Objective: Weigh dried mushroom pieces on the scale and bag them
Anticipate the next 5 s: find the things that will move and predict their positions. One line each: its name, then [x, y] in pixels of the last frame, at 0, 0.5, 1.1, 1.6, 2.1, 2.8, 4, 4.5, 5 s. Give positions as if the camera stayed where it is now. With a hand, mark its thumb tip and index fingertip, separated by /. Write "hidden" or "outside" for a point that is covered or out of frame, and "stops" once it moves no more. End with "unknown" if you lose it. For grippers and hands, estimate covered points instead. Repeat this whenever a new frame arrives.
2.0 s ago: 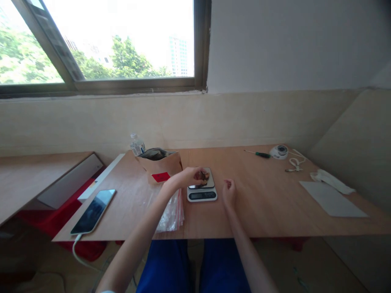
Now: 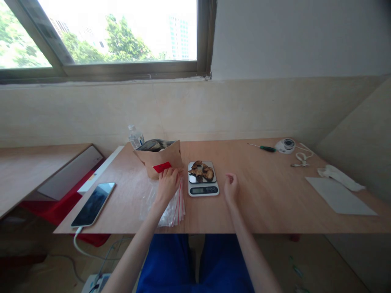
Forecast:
small tan mushroom slice: hidden hidden hidden hidden hidden [207, 179] [226, 176] [230, 181] [229, 182]
left hand: [179, 175]/[182, 169] [176, 174]/[181, 166] [193, 176]/[196, 170] [198, 165]/[197, 163] [195, 161]/[197, 159] [197, 164]/[197, 163] [161, 146]/[165, 150] [168, 141]/[165, 140] [167, 149]/[169, 149]
right hand: [228, 177]/[227, 175] [214, 177]/[212, 169] [216, 177]/[217, 173] [219, 176]/[218, 173] [220, 176]/[219, 173] [206, 183]/[204, 179] [231, 174]/[232, 175] stops

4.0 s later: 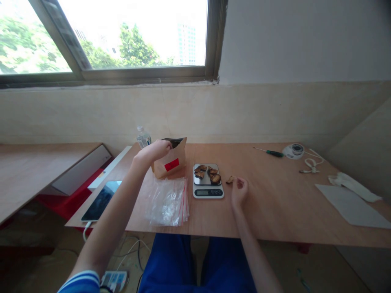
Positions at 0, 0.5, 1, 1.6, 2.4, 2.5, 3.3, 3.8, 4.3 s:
small tan mushroom slice: [230, 180] [234, 185] [234, 185] [233, 186] [232, 186] [233, 186] [232, 186] [233, 187] [235, 189]
pale cream mushroom piece: hidden hidden hidden [177, 133] [203, 177] stops
left hand: [168, 148]/[171, 151] [175, 143]/[172, 141] [173, 150]/[175, 150] [176, 133]/[176, 133] [206, 176]/[203, 178] [206, 176]/[204, 178] [201, 177]/[202, 175] [189, 177]/[191, 175] [181, 194]/[177, 189]

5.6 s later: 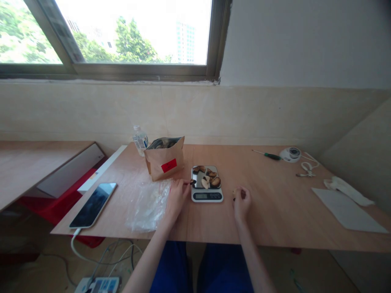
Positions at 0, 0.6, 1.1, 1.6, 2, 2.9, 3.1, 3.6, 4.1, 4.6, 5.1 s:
small tan mushroom slice: [235, 196] [234, 195] [237, 193] [237, 189] [239, 181] [201, 176] stops
dark-edged mushroom wedge: [191, 182] [209, 218] [210, 217] [222, 211] [227, 202] [227, 203] [227, 203] [230, 202] [239, 196] stops
curled brown mushroom piece: [211, 173] [211, 173] [211, 173] [211, 173] [211, 173] [211, 173] [211, 173] [211, 173] [211, 173] [211, 173] [218, 166]
left hand: [188, 186]/[190, 186] [203, 222]/[206, 222] [202, 221]/[205, 221] [218, 222]/[223, 220] [223, 215]/[231, 210] [187, 203]/[191, 199] [187, 204]/[191, 202] [188, 205]/[193, 204] stops
right hand: [239, 188]/[238, 188] [237, 187]/[236, 188] [242, 187]/[241, 186] [247, 189]/[247, 188] [246, 184]/[247, 184] [219, 170]/[216, 170] [232, 183]/[229, 181] [226, 200]/[229, 194] [237, 193]/[235, 188] [221, 167]/[214, 170] [219, 170]/[220, 171]

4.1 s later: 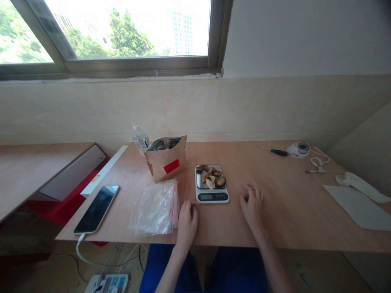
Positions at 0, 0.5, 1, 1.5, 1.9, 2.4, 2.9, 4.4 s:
dark-edged mushroom wedge: [246, 196] [246, 199] [246, 199] [246, 199] [251, 200] [246, 193] [220, 171] [215, 171]
curled brown mushroom piece: [216, 173] [216, 173] [223, 165] [236, 182] [236, 182] [236, 182] [236, 182] [264, 189]
left hand: [194, 207]/[198, 207] [194, 208]/[199, 208] [193, 208]/[199, 208] [193, 208]/[199, 208] [194, 208]/[199, 208] [194, 208]/[199, 209] [194, 208]/[199, 208] [169, 208]/[163, 204]
right hand: [243, 193]/[241, 187] [226, 166]/[219, 169] [224, 168]/[225, 169] [248, 190]/[247, 185] [249, 201]/[247, 196] [244, 193]/[242, 190] [221, 169]/[220, 166] [261, 190]/[264, 187]

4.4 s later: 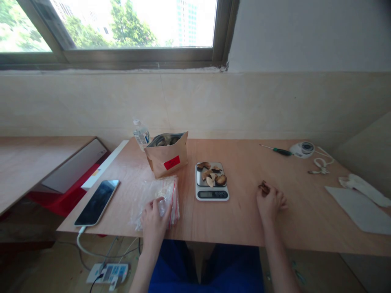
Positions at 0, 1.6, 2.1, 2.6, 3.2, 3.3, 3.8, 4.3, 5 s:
round dark brown mushroom cap: [221, 179] [221, 179] [221, 179] [221, 179] [221, 179] [221, 179] [220, 175] [219, 176] [247, 184]
large tan mushroom slice with stem: hidden hidden hidden [171, 136] [202, 169] [202, 179] [195, 194] [192, 202] [211, 176]
right hand: [261, 189]/[264, 186] [262, 188]/[266, 184] [261, 188]/[268, 183] [262, 188]/[270, 183] [228, 173]/[220, 169] [220, 168]/[212, 169] [217, 171]/[213, 170] [217, 173]/[214, 171] [245, 182]/[241, 179]

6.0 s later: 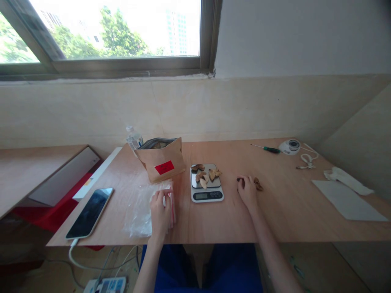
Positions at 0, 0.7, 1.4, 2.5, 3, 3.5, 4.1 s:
round dark brown mushroom cap: [241, 181] [243, 182] [245, 183] [247, 191] stops
clear zip bag: hidden [151, 210] [149, 208] [197, 197] [200, 203] [190, 186] [190, 186]
left hand: [168, 196]/[173, 193] [171, 203]/[172, 202] [157, 195]/[157, 199] [195, 209]/[198, 202] [192, 207]/[195, 205] [176, 201]/[178, 203] [183, 186]/[182, 193]
right hand: [241, 181]/[237, 178] [243, 180]/[241, 176] [247, 183]/[243, 180] [199, 205]/[200, 207] [198, 207]/[198, 207] [206, 191]/[209, 199] [216, 176]/[213, 171]

